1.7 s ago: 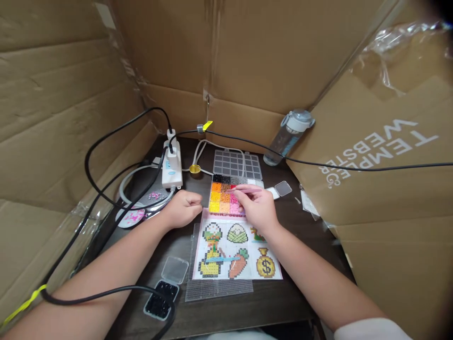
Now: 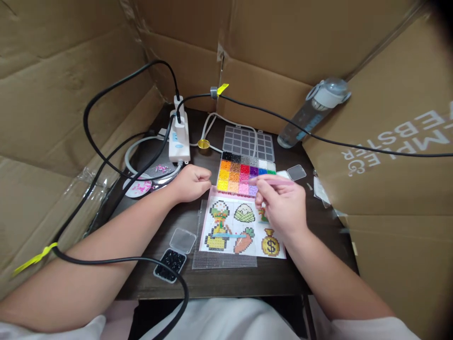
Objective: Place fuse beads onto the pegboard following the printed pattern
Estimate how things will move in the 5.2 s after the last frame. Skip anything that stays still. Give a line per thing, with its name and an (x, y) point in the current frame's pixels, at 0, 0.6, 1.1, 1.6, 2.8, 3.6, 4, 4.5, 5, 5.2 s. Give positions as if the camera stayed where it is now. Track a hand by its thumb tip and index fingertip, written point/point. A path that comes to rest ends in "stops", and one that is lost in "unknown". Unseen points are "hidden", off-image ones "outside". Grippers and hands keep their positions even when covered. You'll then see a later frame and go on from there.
pink tweezers: (273, 182) (249, 208) (249, 209) (262, 179) (244, 167) stops
right hand: (258, 180)/(251, 183) (237, 208)/(233, 208) (236, 209)/(232, 210) (247, 180)/(243, 178) (231, 164)/(231, 166) (231, 164)/(231, 166) (232, 164)/(231, 165) stops

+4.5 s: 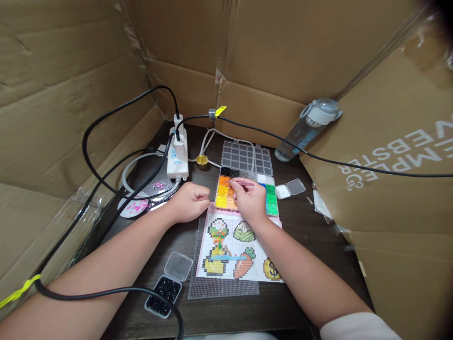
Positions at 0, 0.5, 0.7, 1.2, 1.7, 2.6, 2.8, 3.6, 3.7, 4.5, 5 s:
pink tweezers: (243, 182) (244, 183) (245, 183) (281, 177) (266, 230) (255, 234) (254, 234) (254, 234) (254, 234) (251, 232) (252, 230)
right hand: (231, 181)/(231, 181) (232, 181)/(231, 181) (234, 179)/(233, 180) (270, 172)/(265, 172) (254, 228)/(251, 228) (244, 234)/(240, 233) (245, 235)/(239, 234) (244, 233)/(240, 233) (244, 233)/(240, 233) (240, 230)/(237, 230) (243, 231)/(240, 229)

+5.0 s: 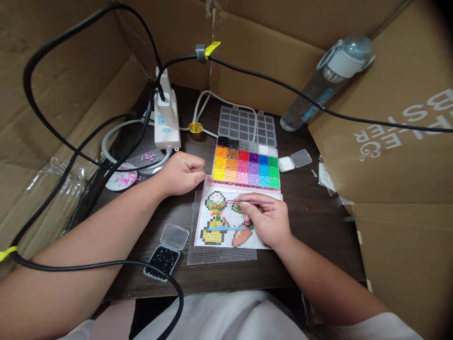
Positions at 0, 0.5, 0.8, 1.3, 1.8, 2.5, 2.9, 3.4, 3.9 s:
pink tweezers: (250, 202) (275, 190) (305, 176) (307, 175) (303, 176) (249, 198) (248, 198) (270, 185) (288, 180)
right hand: (240, 203)/(237, 201) (261, 190)/(258, 187) (297, 175)/(295, 172) (301, 174)/(299, 171) (297, 174)/(295, 172) (237, 200)/(234, 200) (237, 199)/(235, 201) (258, 184)/(255, 186) (278, 177)/(276, 179)

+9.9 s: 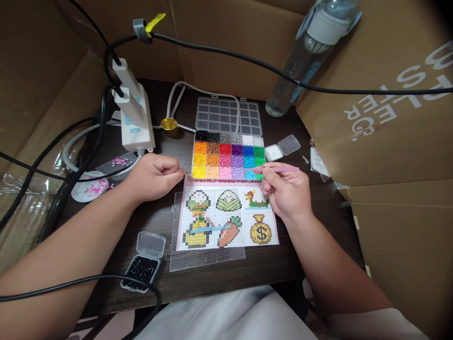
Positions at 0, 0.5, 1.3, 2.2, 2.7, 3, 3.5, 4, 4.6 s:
right hand: (263, 167)/(262, 169) (263, 167)/(261, 170) (262, 168)/(261, 170) (261, 168)/(259, 170) (260, 167)/(260, 170) (262, 168)/(261, 170) (262, 167)/(261, 172) (258, 171)/(257, 173) (252, 174)/(253, 175)

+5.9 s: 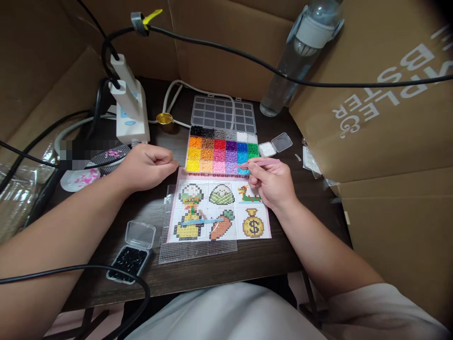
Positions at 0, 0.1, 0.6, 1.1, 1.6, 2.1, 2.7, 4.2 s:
pink tweezers: (260, 163) (260, 164) (258, 165) (254, 170) (247, 173) (244, 173) (245, 173) (238, 182)
right hand: (248, 163)/(247, 167) (248, 163)/(247, 166) (246, 164)/(245, 168) (244, 170)/(243, 171) (235, 174)/(233, 174) (234, 175)/(232, 173) (236, 174)/(233, 173) (226, 185)/(222, 186)

